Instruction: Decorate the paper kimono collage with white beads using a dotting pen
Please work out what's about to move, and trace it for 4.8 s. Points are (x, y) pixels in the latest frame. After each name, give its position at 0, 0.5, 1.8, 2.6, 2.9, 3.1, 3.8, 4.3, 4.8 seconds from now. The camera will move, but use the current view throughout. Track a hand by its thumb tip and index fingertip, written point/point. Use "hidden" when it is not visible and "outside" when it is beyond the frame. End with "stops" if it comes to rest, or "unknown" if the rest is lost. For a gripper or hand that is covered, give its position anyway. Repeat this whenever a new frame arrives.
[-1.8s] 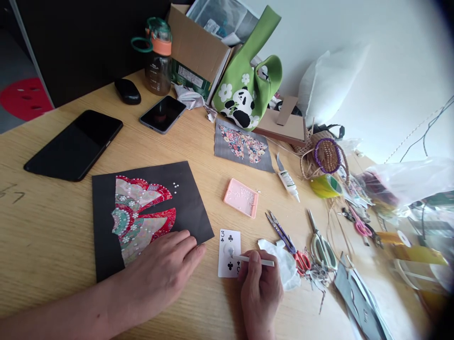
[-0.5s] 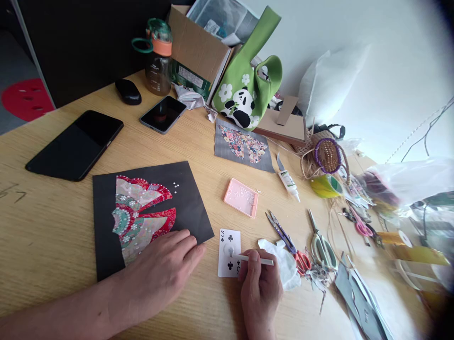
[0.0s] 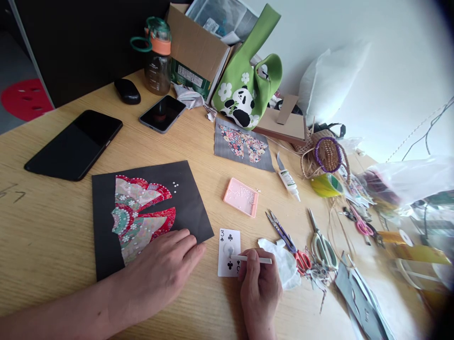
white dotting pen: (253, 259) (250, 260) (249, 260) (267, 265) (298, 288) (301, 297) (300, 301) (297, 297) (293, 294)
left hand: (189, 255)/(201, 255) (189, 254)/(202, 254) (207, 299)/(220, 279) (219, 268)/(220, 281) (226, 264)/(227, 275) (230, 272)/(230, 273) (226, 282)/(226, 288) (246, 308)/(236, 282) (232, 276)/(224, 251)
right hand: (253, 252)/(245, 260) (251, 252)/(244, 261) (249, 252)/(244, 262) (271, 257)/(261, 268) (304, 283)/(289, 283) (306, 291)/(293, 296) (301, 291)/(295, 299) (301, 289)/(292, 297) (298, 286)/(286, 291)

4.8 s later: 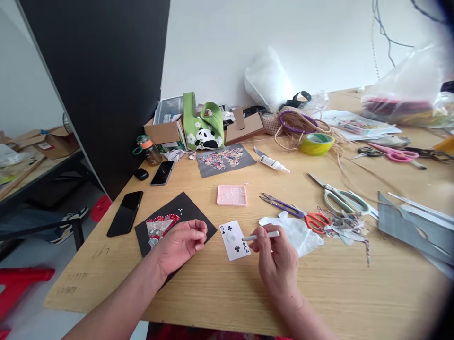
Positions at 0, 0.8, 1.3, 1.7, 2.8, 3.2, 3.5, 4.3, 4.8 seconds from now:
white dotting pen: (260, 236) (260, 236) (263, 235) (259, 236) (236, 223) (243, 220) (244, 222) (277, 219) (274, 219)
left hand: (206, 236)/(204, 228) (214, 224)/(208, 226) (219, 226)/(216, 234) (220, 225)/(225, 230) (194, 221)/(207, 214) (199, 222)/(217, 218) (200, 221)/(217, 220) (239, 188)/(236, 184) (233, 210)/(239, 185)
right hand: (260, 229)/(256, 237) (262, 228)/(256, 237) (263, 228)/(259, 238) (258, 227)/(256, 238) (233, 216)/(238, 225) (240, 217)/(241, 221) (243, 218)/(242, 220) (273, 217)/(270, 220) (272, 215)/(268, 220)

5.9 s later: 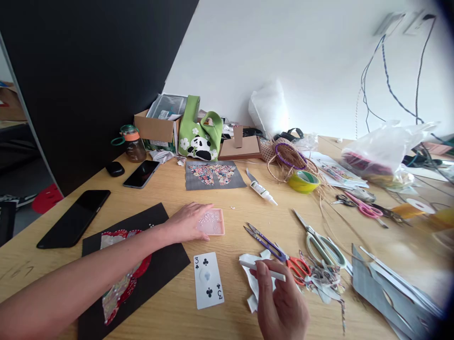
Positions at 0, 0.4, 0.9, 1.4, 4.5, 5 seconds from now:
white dotting pen: (263, 270) (264, 267) (302, 265) (268, 269) (218, 212) (226, 266)
left hand: (211, 239)/(217, 207) (209, 245)/(216, 211) (185, 231)/(182, 236) (203, 298)/(217, 295) (188, 298)/(201, 291) (201, 320)/(198, 321)
right hand: (261, 264)/(257, 266) (257, 263)/(255, 265) (304, 257)/(293, 262) (262, 264)/(263, 274) (215, 208)/(217, 217) (224, 259)/(225, 273)

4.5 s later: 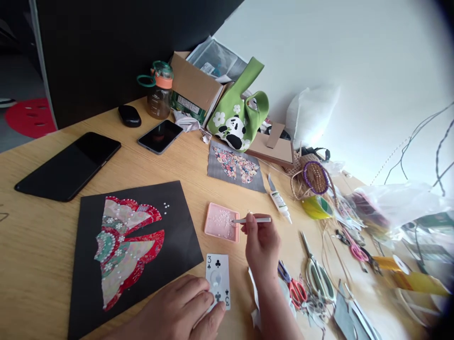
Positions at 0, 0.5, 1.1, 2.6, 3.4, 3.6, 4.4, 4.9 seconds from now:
white dotting pen: (252, 220) (250, 283) (241, 282) (241, 279) stops
left hand: (213, 316)/(226, 310) (210, 329)/(206, 328) (201, 327)/(201, 323) (203, 320)/(207, 317) stops
right hand: (251, 215)/(248, 223) (251, 277)/(244, 287) (240, 275)/(235, 288) (242, 270)/(235, 280) (241, 269)/(234, 280) (242, 269)/(233, 280) (239, 269)/(232, 279) (238, 269)/(231, 281)

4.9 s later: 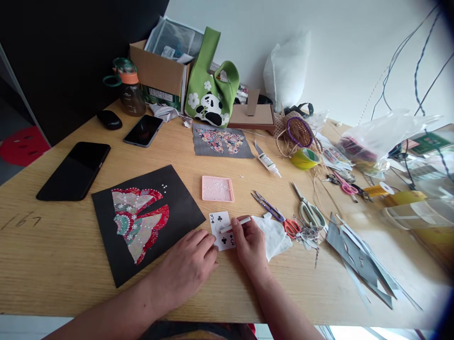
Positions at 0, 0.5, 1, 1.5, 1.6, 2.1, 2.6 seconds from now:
white dotting pen: (236, 225) (236, 225) (238, 224) (265, 216) (265, 216) (266, 217) (199, 196)
left hand: (213, 259)/(216, 256) (213, 257)/(217, 254) (214, 258)/(218, 255) (215, 256)/(221, 254) (216, 256)/(221, 253) (219, 264)/(217, 259) (180, 252)/(183, 238)
right hand: (233, 218)/(231, 229) (233, 217)/(231, 229) (236, 216)/(235, 229) (268, 211)/(263, 218) (268, 211)/(264, 217) (265, 213)/(266, 217) (198, 185)/(198, 201)

